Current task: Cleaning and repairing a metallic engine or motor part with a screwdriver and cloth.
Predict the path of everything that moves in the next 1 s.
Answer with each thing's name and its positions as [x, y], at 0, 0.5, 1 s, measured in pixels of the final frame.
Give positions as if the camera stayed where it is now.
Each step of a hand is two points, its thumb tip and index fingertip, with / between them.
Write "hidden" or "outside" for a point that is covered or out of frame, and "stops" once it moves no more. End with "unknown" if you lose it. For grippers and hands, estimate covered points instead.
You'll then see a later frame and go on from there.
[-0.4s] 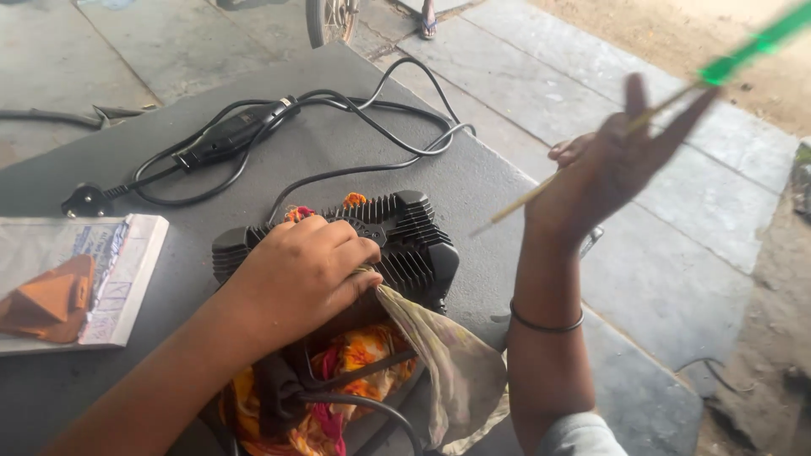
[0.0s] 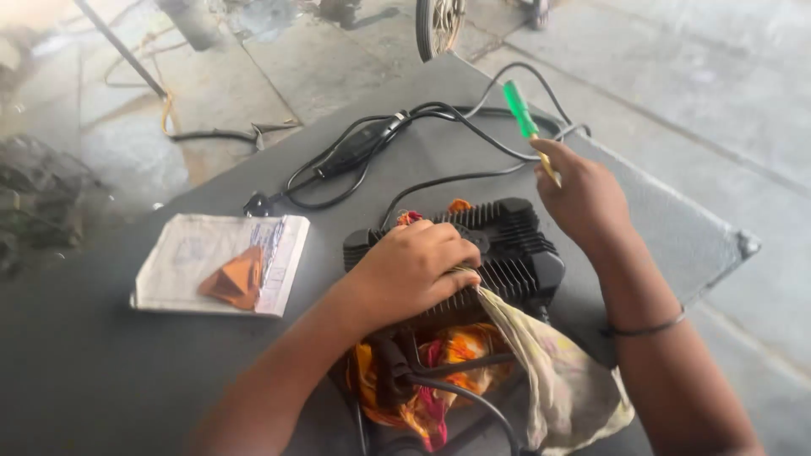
green-handled screwdriver: [536, 143] [520, 153] [498, 184]
right hand: [529, 161]/[523, 129] [525, 179]/[524, 154] [513, 188]/[510, 172]

